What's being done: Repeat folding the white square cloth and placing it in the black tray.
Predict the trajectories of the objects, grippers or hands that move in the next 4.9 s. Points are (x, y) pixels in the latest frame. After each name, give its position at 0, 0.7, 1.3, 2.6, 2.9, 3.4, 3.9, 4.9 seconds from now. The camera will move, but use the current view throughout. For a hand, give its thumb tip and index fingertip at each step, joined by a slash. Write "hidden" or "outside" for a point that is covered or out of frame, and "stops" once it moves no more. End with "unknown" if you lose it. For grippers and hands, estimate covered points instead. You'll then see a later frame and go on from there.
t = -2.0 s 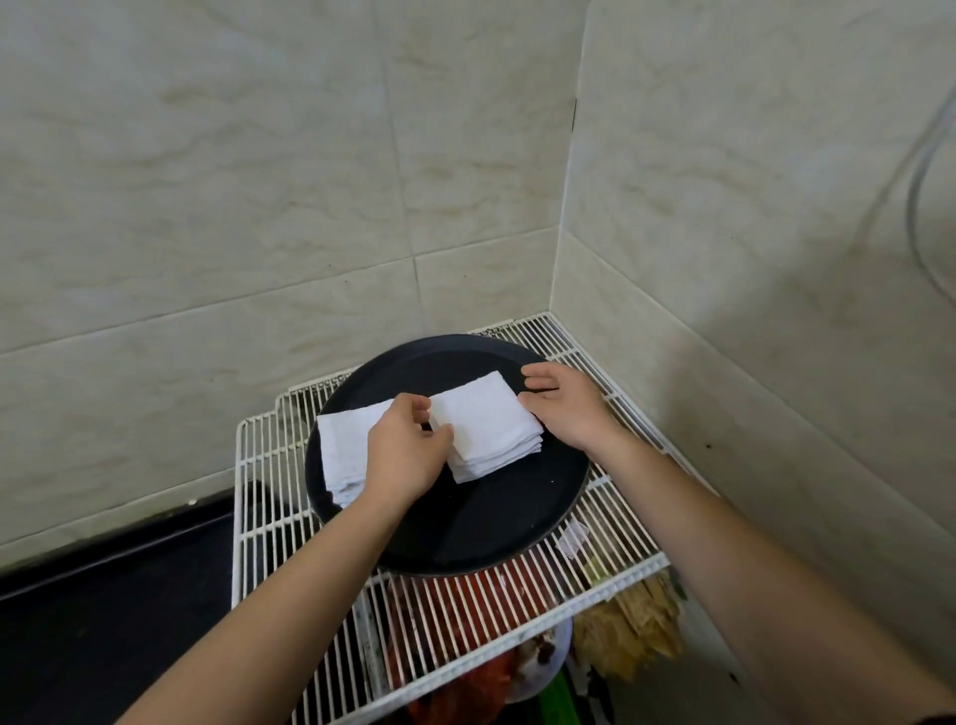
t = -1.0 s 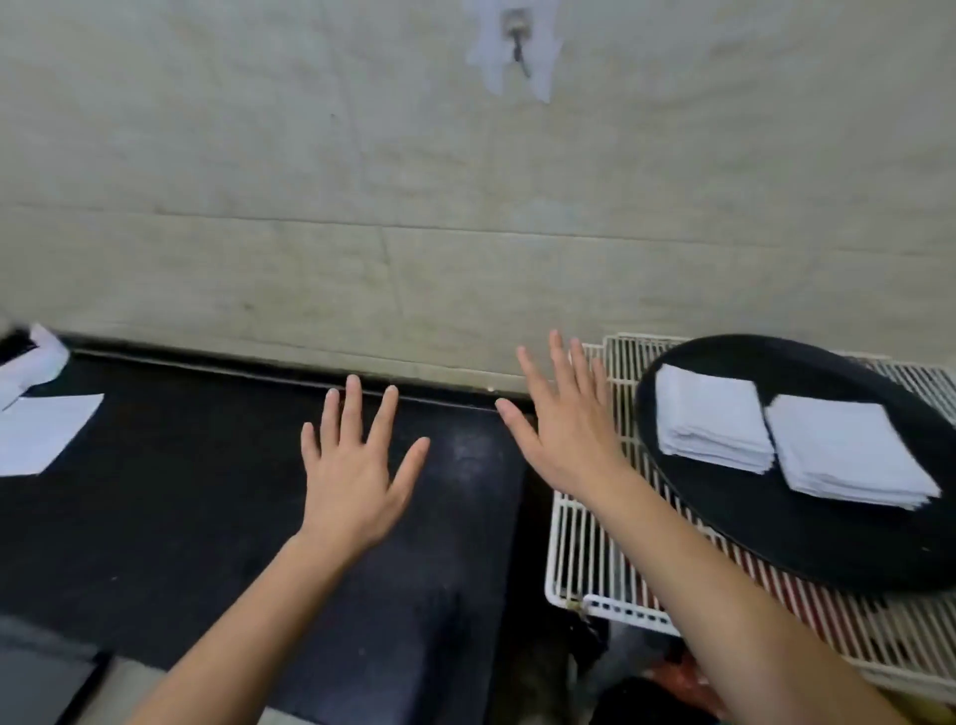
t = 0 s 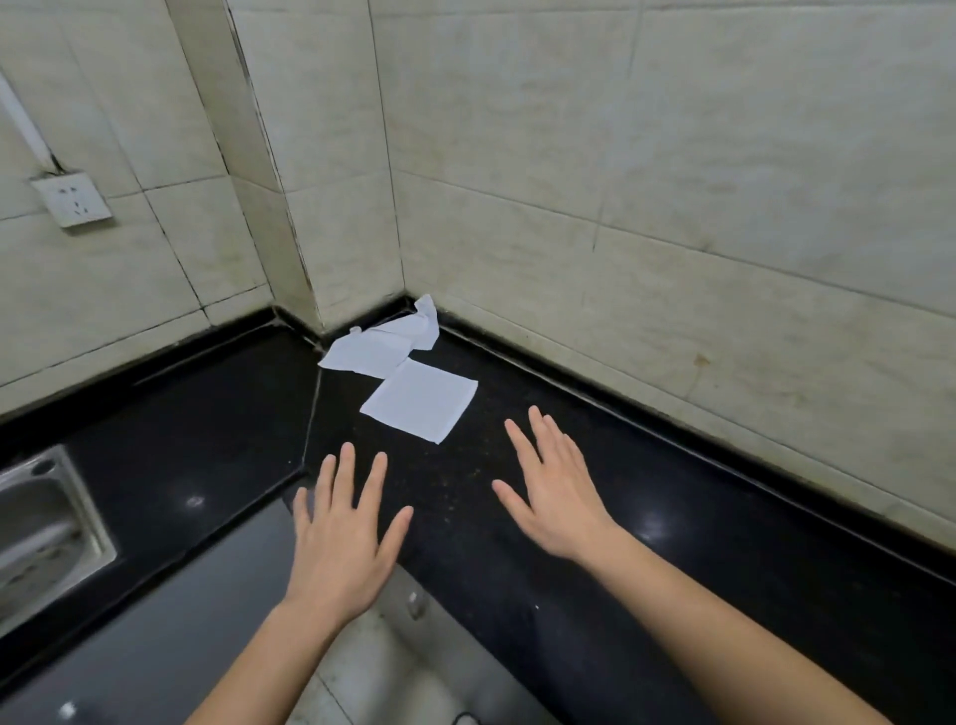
white square cloth: (420, 399) (420, 399) (420, 408) (415, 438) (396, 465) (411, 461) stops
left hand: (403, 507)/(376, 460) (368, 410)/(375, 378) (336, 436)/(363, 423) (337, 442)/(341, 440) (324, 464)/(327, 465) (375, 409)/(378, 406) (378, 399)/(384, 392) (371, 429)/(380, 413)
right hand: (499, 479)/(515, 418) (442, 408)/(454, 374) (417, 451)/(425, 425) (426, 470)/(426, 473) (409, 504)/(408, 506) (448, 437)/(449, 432) (444, 428)/(462, 421) (435, 446)/(469, 448)

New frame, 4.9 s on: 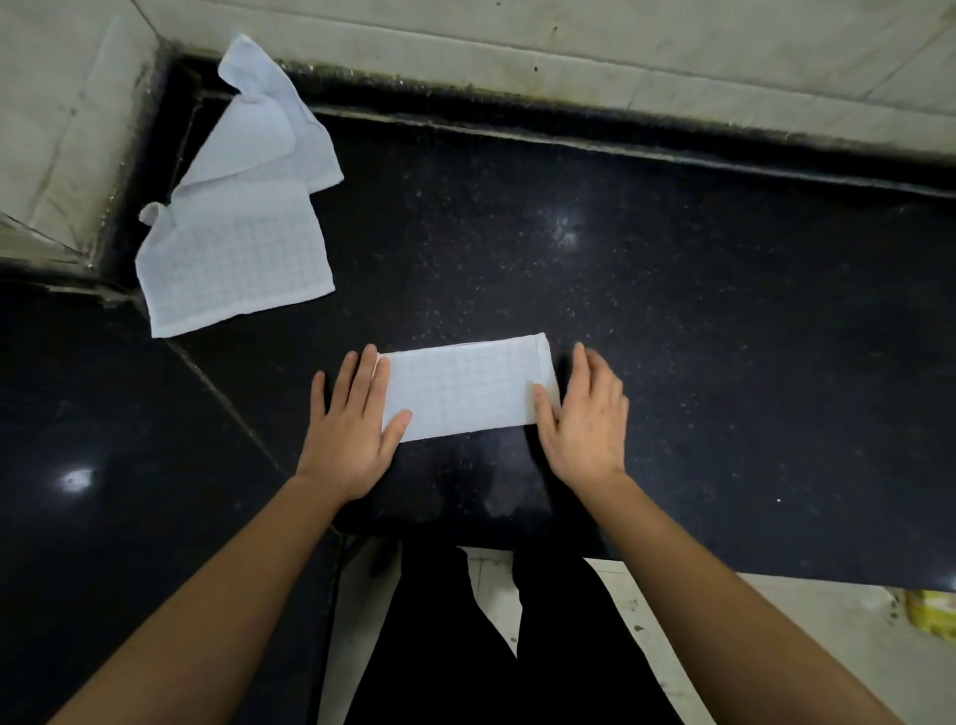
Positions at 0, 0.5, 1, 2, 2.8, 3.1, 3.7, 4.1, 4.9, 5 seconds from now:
white square cloth: (463, 389) (460, 407) (497, 341) (467, 418) (470, 426) (468, 414) (464, 411) (462, 411) (471, 453) (474, 456)
left hand: (404, 411)/(379, 364) (401, 394)/(375, 350) (477, 260)/(482, 254) (447, 513)/(444, 499) (427, 414)/(429, 404) (424, 386)/(418, 379) (448, 439)/(433, 373) (446, 442)/(431, 368) (438, 440)/(397, 392) (451, 437)/(421, 364)
right hand: (541, 385)/(582, 352) (532, 372)/(534, 367) (554, 287)/(549, 266) (512, 497)/(513, 467) (501, 395)/(505, 396) (494, 373)/(500, 372) (481, 443)/(487, 366) (477, 446)/(486, 357) (509, 445)/(514, 434) (508, 451)/(509, 437)

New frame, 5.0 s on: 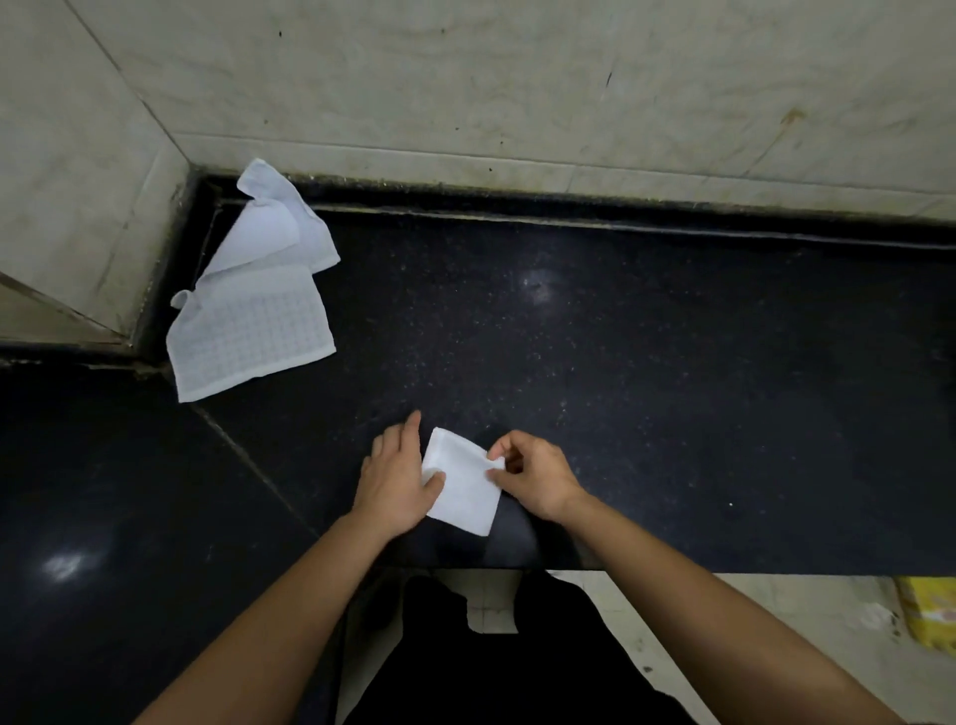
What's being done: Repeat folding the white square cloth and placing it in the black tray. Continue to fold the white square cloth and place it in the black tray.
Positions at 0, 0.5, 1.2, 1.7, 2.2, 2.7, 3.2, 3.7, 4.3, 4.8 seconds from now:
white square cloth: (463, 481) (485, 458) (705, 556) outside outside outside outside outside outside outside
left hand: (442, 466)/(413, 406) (458, 461)/(458, 452) (658, 490)/(651, 477) outside outside outside outside outside outside outside
right hand: (492, 475)/(491, 462) (516, 467)/(520, 465) (778, 506)/(750, 504) outside outside outside outside outside outside outside

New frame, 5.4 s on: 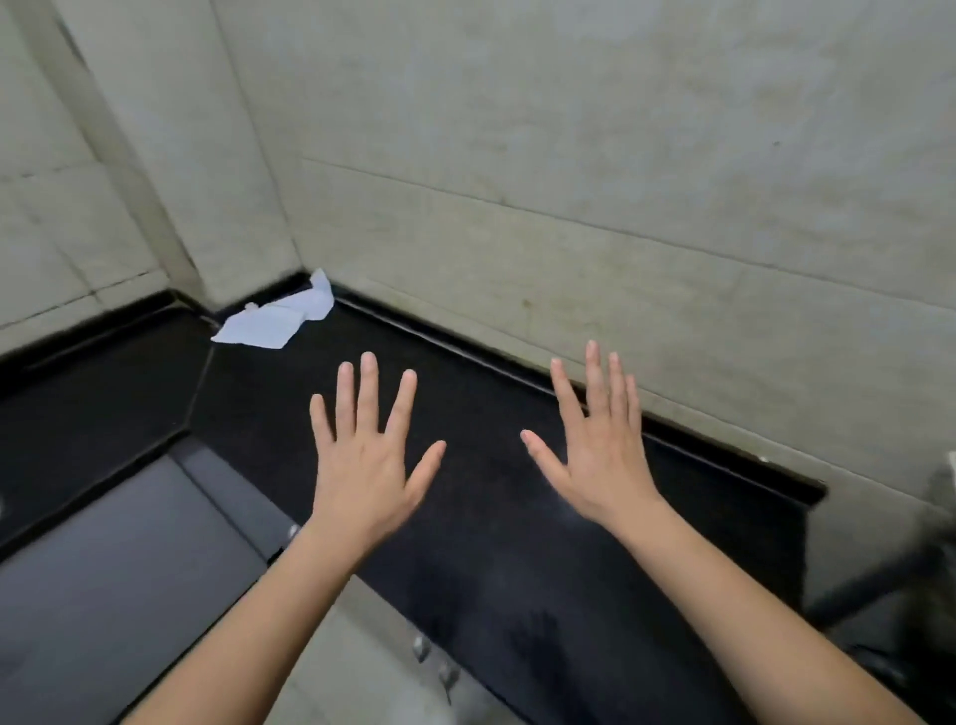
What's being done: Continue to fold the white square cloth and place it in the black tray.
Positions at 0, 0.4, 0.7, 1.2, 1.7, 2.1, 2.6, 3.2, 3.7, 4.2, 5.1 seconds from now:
white square cloth: (257, 327) (257, 327) (257, 327) (257, 327) (257, 327) (251, 338) (250, 376) (252, 369) (258, 315) (246, 387) (254, 403)
left hand: (436, 444)/(401, 377) (224, 412)/(190, 354) (188, 371)/(160, 322) (170, 332)/(149, 290) (181, 329)/(192, 300) (174, 370)/(197, 349) (174, 394)/(174, 389) (193, 380)/(192, 374) (194, 275)/(195, 276) (153, 415)/(159, 402) (206, 366)/(211, 364)
right hand: (531, 430)/(561, 361) (308, 398)/(325, 338) (259, 360)/(275, 314) (243, 318)/(254, 282) (240, 329)/(245, 302) (239, 368)/(243, 344) (237, 385)/(246, 389) (256, 371)/(254, 370) (269, 287)/(268, 285) (255, 399)/(258, 402) (281, 374)/(283, 371)

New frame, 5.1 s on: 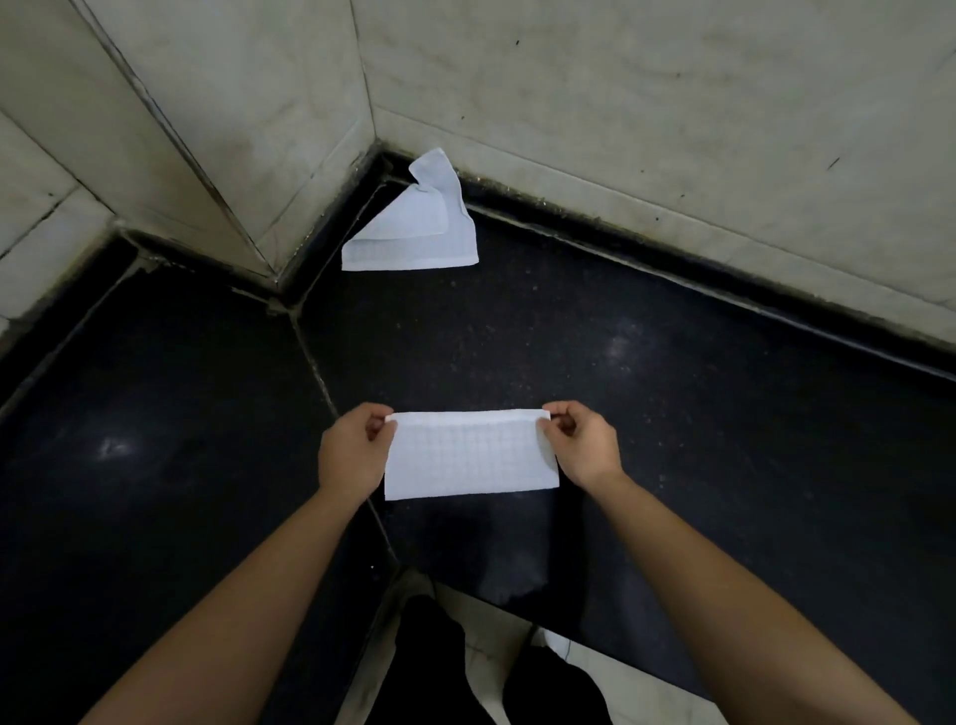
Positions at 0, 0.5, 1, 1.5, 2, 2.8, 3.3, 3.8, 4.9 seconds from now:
white square cloth: (471, 453) (459, 451) (464, 455) (458, 467) (484, 456) (522, 406) (514, 490) (515, 495) (513, 455)
left hand: (389, 423)/(390, 415) (412, 455)/(401, 411) (407, 469)/(394, 424) (410, 495)/(384, 452) (455, 424)/(427, 355) (483, 464)/(487, 449) (478, 578)/(475, 571) (481, 585)/(476, 574) (478, 423)/(465, 403)
right hand: (544, 419)/(543, 411) (467, 447)/(476, 403) (515, 460)/(536, 413) (527, 465)/(543, 465) (536, 425)/(530, 418) (559, 469)/(552, 458) (553, 569)/(549, 558) (552, 585)/(558, 575) (562, 428)/(566, 415)

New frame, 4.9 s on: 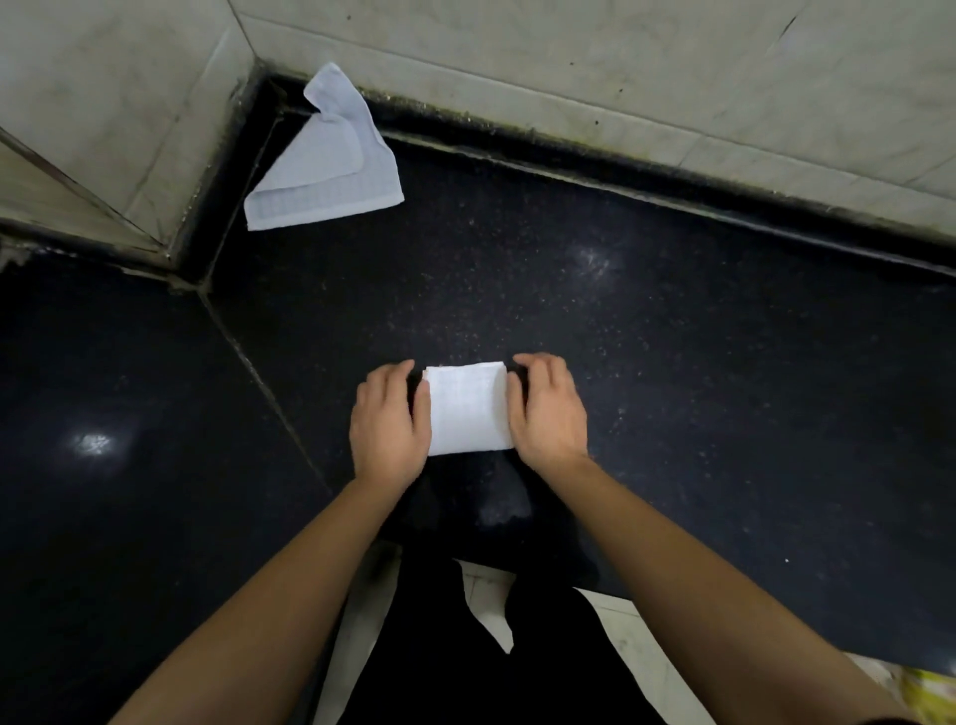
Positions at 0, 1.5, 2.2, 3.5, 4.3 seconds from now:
white square cloth: (468, 408) (466, 411) (520, 448) outside outside
left hand: (422, 384)/(407, 363) (408, 427)/(414, 425) (488, 445)/(505, 416) outside outside
right hand: (513, 376)/(518, 360) (492, 395)/(492, 392) (550, 457)/(539, 427) outside outside

